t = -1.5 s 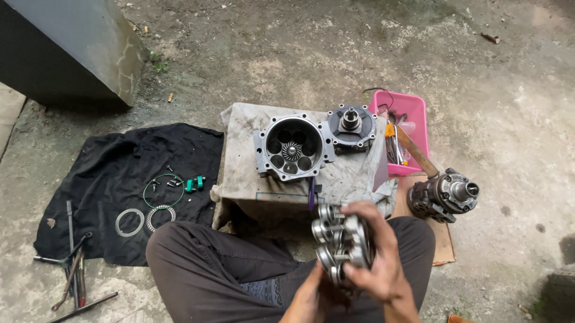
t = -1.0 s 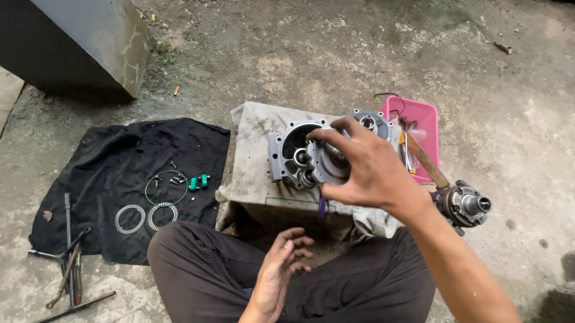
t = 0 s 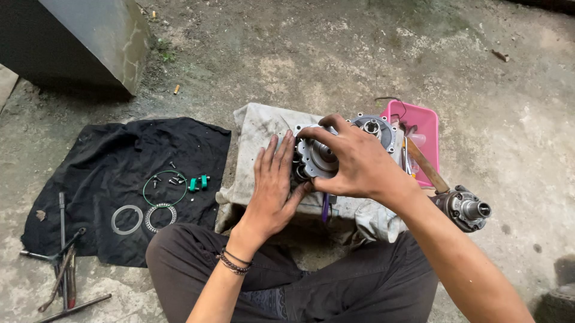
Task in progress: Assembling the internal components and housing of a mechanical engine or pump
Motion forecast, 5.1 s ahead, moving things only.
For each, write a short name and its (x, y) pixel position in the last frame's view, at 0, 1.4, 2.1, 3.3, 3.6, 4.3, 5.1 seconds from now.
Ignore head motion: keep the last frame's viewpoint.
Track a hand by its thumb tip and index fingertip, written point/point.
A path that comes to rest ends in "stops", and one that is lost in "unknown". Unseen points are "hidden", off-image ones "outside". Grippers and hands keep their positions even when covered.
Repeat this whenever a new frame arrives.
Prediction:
left hand: (310, 186)/(293, 139) (326, 195)/(291, 124) (323, 190)/(305, 140) (324, 185)/(299, 141) (314, 184)/(296, 143) (288, 150)/(298, 123) (288, 153)/(298, 128)
right hand: (315, 181)/(303, 132) (304, 181)/(307, 122) (338, 185)/(339, 136) (344, 180)/(346, 144) (341, 177)/(339, 137) (339, 177)/(311, 138) (326, 189)/(310, 149)

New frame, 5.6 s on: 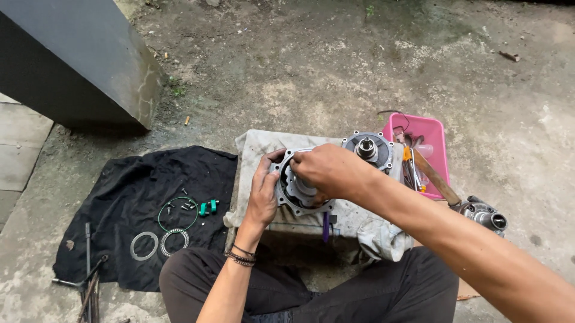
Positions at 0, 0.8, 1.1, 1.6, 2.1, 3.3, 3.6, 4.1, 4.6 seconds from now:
silver piston and wobble plate assembly: (304, 183) (306, 183) (307, 184) (307, 182) (307, 182) (312, 181) (314, 178) (314, 180) (313, 175)
left hand: (278, 174)/(287, 151) (280, 175)/(290, 151) (280, 175)/(290, 152) (281, 175)/(291, 153) (280, 175)/(291, 152) (298, 167)/(290, 152) (298, 165)/(291, 150) (295, 168)/(288, 143) (291, 224)/(295, 225)
right hand: (320, 198)/(309, 170) (315, 194)/(307, 172) (315, 189)/(308, 170) (317, 193)/(309, 166) (305, 198)/(310, 166) (328, 170)/(326, 154) (326, 170)/(325, 154) (327, 177)/(330, 149) (455, 205)/(445, 212)

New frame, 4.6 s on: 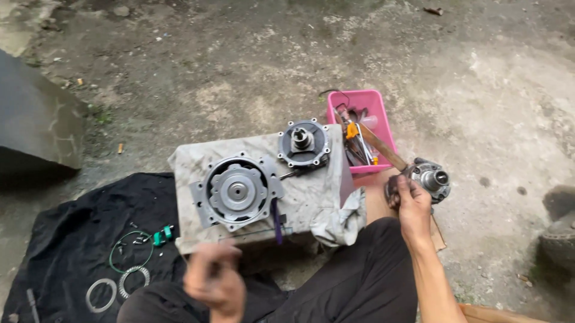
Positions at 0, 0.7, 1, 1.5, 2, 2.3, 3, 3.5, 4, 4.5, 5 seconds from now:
hex key set with yellow holder: (357, 139) (350, 141) (349, 141) (345, 144) (350, 138) (358, 132) (379, 130) (379, 147) (367, 161) (357, 164) (362, 161)
left hand: (230, 246)/(233, 247) (357, 202)/(352, 198) (354, 200)/(348, 197) (352, 196)/(348, 195) (353, 195)/(349, 195) (353, 194)/(350, 195) (351, 191)/(349, 190) (378, 163)/(371, 155) (366, 171)/(369, 156) (359, 178)/(344, 157) (372, 180)/(350, 156)
right hand: (400, 179)/(393, 188) (367, 161)/(363, 152) (356, 155)/(357, 155) (350, 154)/(356, 155) (357, 152)/(358, 151) (363, 146)/(364, 143) (379, 147)/(373, 149) (375, 173)/(368, 164) (360, 192)/(357, 192) (350, 202)/(338, 193) (364, 201)/(348, 193)

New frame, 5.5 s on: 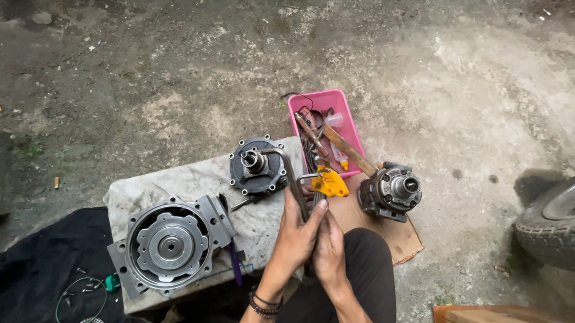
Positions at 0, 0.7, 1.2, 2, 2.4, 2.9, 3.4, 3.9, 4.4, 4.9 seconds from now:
hex key set with yellow holder: (322, 188) (285, 190) (267, 184) (263, 189) (277, 194) (294, 198) (302, 200) (304, 203) stops
left hand: (323, 206)/(313, 190) (292, 201)/(293, 185) (274, 191)/(270, 188) (269, 199)/(264, 196) (289, 209)/(276, 197) (304, 216)/(283, 205) (311, 221)/(287, 212) (310, 220)/(292, 205) (298, 210)/(292, 214) (297, 208)/(291, 207)
right hand: (320, 219)/(307, 207) (299, 232)/(292, 211) (289, 254)/(293, 230) (322, 245)/(327, 240) (336, 230)/(338, 215) (315, 217)/(313, 208) (319, 202)/(320, 192) (323, 204)/(322, 195) (318, 209)/(321, 198) (318, 209)/(317, 200)

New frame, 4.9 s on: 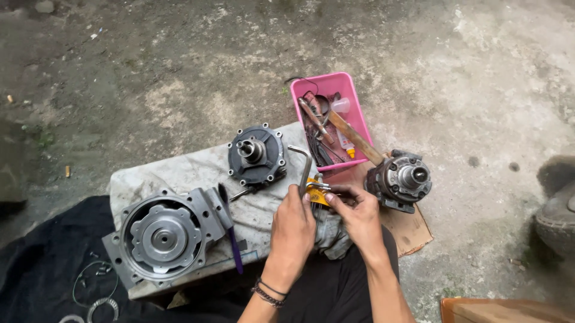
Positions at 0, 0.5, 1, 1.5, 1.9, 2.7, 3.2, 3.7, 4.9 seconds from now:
hex key set with yellow holder: (316, 196) (316, 202) (316, 200) (313, 196) (298, 201) (317, 206) stops
left hand: (307, 198)/(301, 197) (305, 202)/(298, 201) (296, 204)/(290, 201) (295, 211)/(289, 200) (299, 224)/(286, 199) (293, 227)/(293, 218) (287, 229)/(287, 223) (288, 226)/(289, 222) (291, 226)/(291, 220)
right hand: (329, 199)/(328, 190) (337, 199)/(338, 192) (339, 198)/(340, 187) (333, 199)/(336, 183) (337, 193)/(337, 183) (322, 165)/(317, 159) (316, 163)/(328, 162) (326, 158)/(332, 158) (314, 147)/(314, 142)

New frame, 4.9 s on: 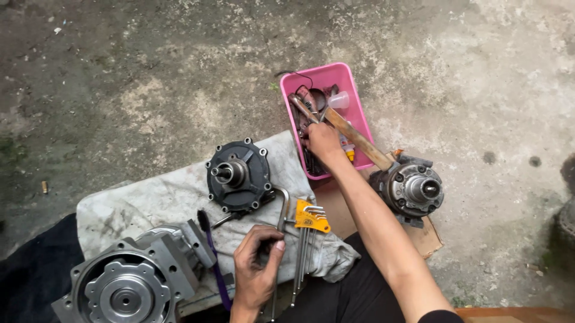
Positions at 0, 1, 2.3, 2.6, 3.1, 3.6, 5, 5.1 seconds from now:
silver piston and wobble plate assembly: (125, 299) (125, 299) (125, 299) (125, 299) (163, 291) outside outside outside
grey cylindrical compressor housing: (133, 281) (133, 281) (133, 281) (133, 281) (173, 283) (172, 307) outside outside
thin metal pick tool: hidden (347, 129) (292, 286) (247, 272) (210, 281) (219, 301) outside outside
left hand: (282, 246)/(283, 239) (303, 292)/(302, 279) outside/(280, 300) (165, 322)/(127, 290) (147, 255)/(133, 247) (144, 309)/(125, 292) outside/(125, 312) outside/(123, 312)
right hand: (310, 141)/(310, 135) (343, 115)/(344, 111) (289, 307)/(283, 297) (277, 285)/(273, 271) (234, 295)/(221, 283) (232, 316)/(220, 304) outside outside

